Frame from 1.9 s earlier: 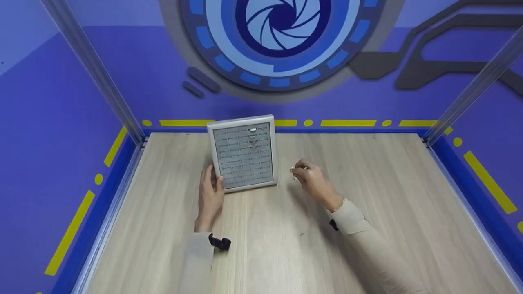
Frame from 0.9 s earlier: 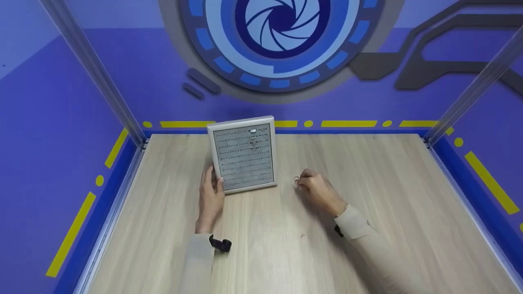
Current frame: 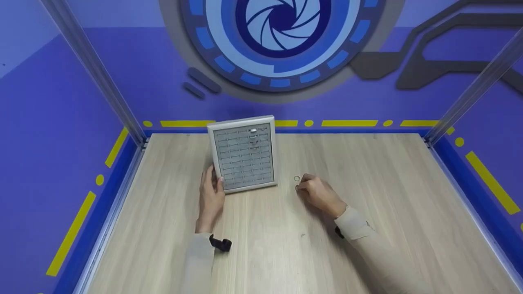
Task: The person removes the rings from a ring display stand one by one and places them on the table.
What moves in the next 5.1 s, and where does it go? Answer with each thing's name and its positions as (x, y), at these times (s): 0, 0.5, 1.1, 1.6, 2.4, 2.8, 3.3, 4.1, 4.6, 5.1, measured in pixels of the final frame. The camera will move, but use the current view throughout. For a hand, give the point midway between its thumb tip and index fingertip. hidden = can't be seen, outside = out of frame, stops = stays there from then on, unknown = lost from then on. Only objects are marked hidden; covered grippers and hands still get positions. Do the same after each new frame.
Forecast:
right hand: (302, 192) (299, 187) (287, 170) (278, 155) (269, 134) (267, 132) (267, 132) (266, 134) (267, 134) (272, 138)

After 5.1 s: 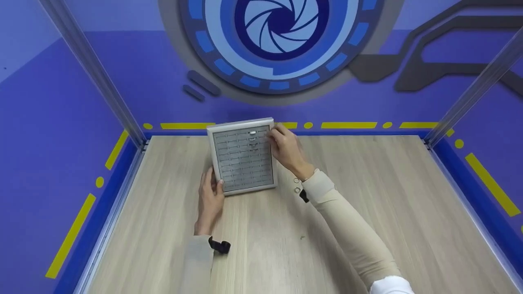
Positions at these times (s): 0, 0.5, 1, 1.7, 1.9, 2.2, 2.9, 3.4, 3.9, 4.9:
thin silver ring: (265, 136) (271, 142) (278, 147) (288, 160) (291, 164) (294, 169) (304, 181) (305, 188) stops
right hand: (272, 140) (276, 146) (283, 152) (293, 165) (296, 169) (299, 174) (307, 185) (310, 190) stops

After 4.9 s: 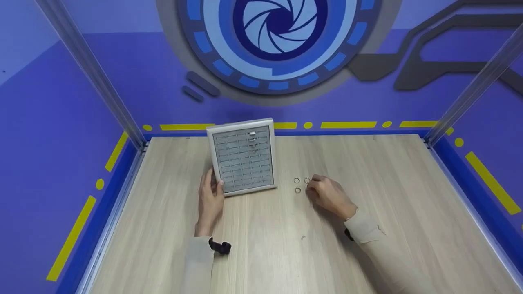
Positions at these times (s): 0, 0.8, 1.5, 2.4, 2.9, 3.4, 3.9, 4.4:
right hand: (311, 192) (299, 181) (273, 162) (258, 154) (257, 155) (258, 155) (258, 155) (265, 160)

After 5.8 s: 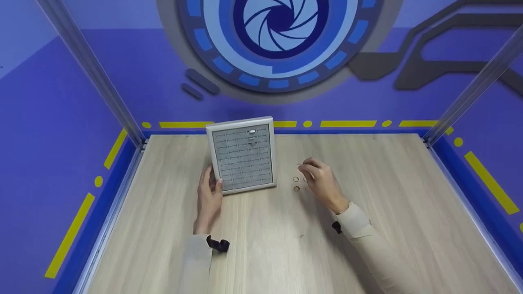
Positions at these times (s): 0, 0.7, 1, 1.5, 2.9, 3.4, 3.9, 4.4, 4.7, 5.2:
small silver ring: (298, 166) (310, 174) (315, 179) (318, 185) (316, 189) (316, 189) hidden hidden hidden (317, 188)
right hand: (302, 172) (316, 182) (320, 185) (321, 191) (320, 192) (320, 192) (309, 179) (284, 164) (270, 157) (257, 148)

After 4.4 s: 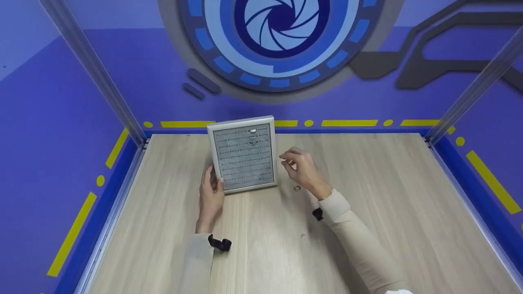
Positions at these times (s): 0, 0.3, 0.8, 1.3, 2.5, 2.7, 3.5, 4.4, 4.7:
ornate metal ring: (253, 143) (253, 143) (254, 143) (253, 143) (254, 148) (256, 151) (281, 167) (297, 186) (298, 191)
right hand: (285, 163) (271, 156) (258, 147) (257, 146) (260, 153) (264, 156) (285, 172) (301, 191) (302, 196)

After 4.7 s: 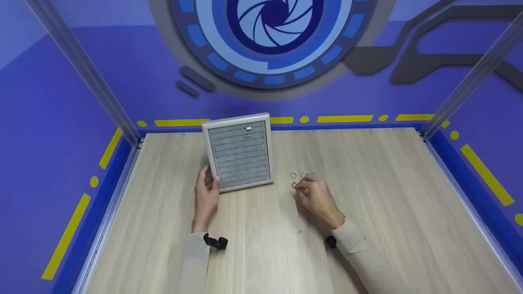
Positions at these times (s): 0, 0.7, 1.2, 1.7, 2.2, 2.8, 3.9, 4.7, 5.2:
right hand: (299, 193) (299, 196) (299, 198) (299, 198) (294, 187) (270, 158) (250, 138) (252, 139) (254, 142)

